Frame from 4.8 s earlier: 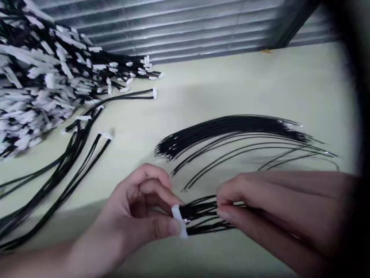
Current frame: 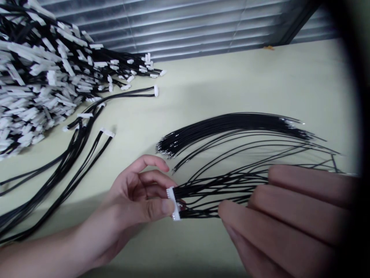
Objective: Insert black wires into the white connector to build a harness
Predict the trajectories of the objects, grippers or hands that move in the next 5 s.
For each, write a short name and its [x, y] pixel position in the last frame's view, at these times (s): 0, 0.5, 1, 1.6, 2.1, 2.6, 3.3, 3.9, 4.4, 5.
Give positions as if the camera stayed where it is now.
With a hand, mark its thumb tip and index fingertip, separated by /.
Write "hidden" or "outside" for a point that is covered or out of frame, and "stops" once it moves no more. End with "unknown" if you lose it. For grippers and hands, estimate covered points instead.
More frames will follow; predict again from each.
white connector with black wire harness: [195, 197] [196, 198] [197, 197] [195, 196] [193, 193] [189, 202] [188, 211] [187, 201] [185, 205] [201, 209]
left hand: [178, 203]/[168, 173] [177, 207]/[167, 174] [178, 204]/[167, 172] [179, 201]/[167, 172] [177, 204]/[165, 174] [179, 205]/[168, 173] [180, 221]/[172, 181] [174, 213]/[169, 172] [176, 216]/[168, 175] [183, 220]/[179, 187]

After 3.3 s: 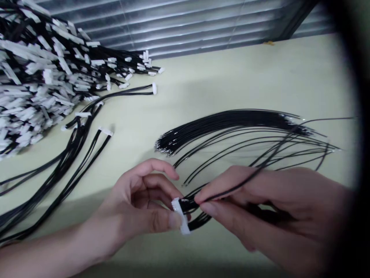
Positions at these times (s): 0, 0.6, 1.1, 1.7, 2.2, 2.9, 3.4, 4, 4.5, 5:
white connector with black wire harness: [191, 212] [190, 202] [188, 205] [204, 210] [208, 232] outside [158, 244] [171, 238] [169, 238] [171, 246]
small bunch of loose black wires: [238, 144] [238, 144] [238, 144] [238, 144] [238, 144] [238, 144] [238, 144] hidden hidden [201, 216]
left hand: [182, 222]/[174, 182] [176, 214]/[171, 172] [178, 217]/[170, 175] [185, 221]/[181, 187] [181, 256]/[196, 219] unknown
right hand: [207, 202]/[200, 207] [213, 203]/[211, 216] [210, 212]/[199, 213] [219, 229]/[188, 208] [262, 212]/[256, 218] unknown

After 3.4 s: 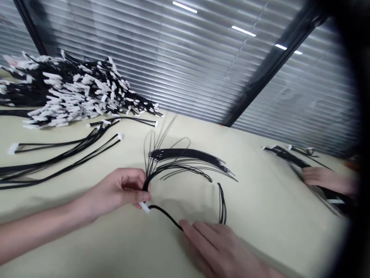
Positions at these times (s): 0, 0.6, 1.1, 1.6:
small bunch of loose black wires: [186, 171] hidden hidden [172, 188]
right hand: [198, 246]/[182, 227] [183, 179]/[173, 174] [176, 173]/[169, 173] [183, 182]/[175, 189]

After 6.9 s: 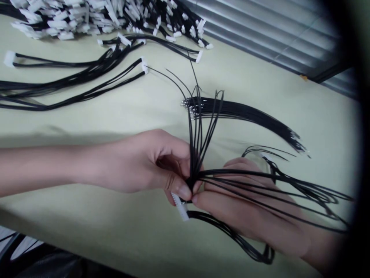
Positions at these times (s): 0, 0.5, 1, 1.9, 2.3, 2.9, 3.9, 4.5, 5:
white connector with black wire harness: [194, 178] [194, 177] [193, 179] [193, 175] [192, 169] [194, 172] [194, 177] stops
small bunch of loose black wires: hidden hidden hidden [234, 192] [236, 194] [239, 212] hidden hidden [223, 191]
left hand: [192, 198]/[196, 195] [190, 195]/[191, 190] [192, 198]/[191, 193] [190, 188]/[192, 188] [189, 181]/[189, 178] [191, 181]/[193, 180] [192, 184]/[194, 184] [187, 183]/[189, 184] [186, 184]/[188, 185]

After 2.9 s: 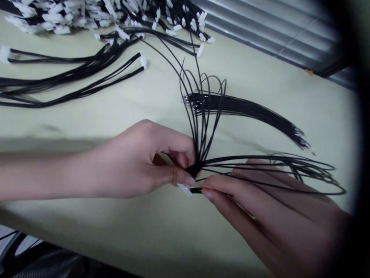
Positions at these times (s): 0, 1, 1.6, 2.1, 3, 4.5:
small bunch of loose black wires: [246, 210] hidden hidden [228, 187] [236, 205] [235, 188]
left hand: [193, 177]/[195, 177] [195, 181]/[196, 181] [189, 180]/[191, 180] stops
right hand: [220, 191]/[203, 188] [217, 205]/[197, 184] [212, 205]/[195, 182] [209, 187]/[197, 183] [209, 189]/[202, 189] [208, 186]/[198, 188]

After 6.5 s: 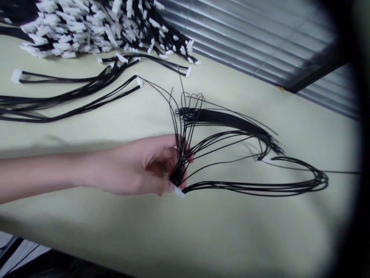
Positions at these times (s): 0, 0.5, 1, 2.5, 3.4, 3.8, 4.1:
small bunch of loose black wires: hidden hidden [205, 191] [252, 147] [268, 153] [270, 154] [274, 156]
left hand: [178, 192]/[190, 173] [177, 191]/[188, 181] [178, 192]/[184, 183] [175, 178]/[180, 179] [174, 179]/[185, 180] [174, 179]/[182, 180] [177, 182]/[186, 178]

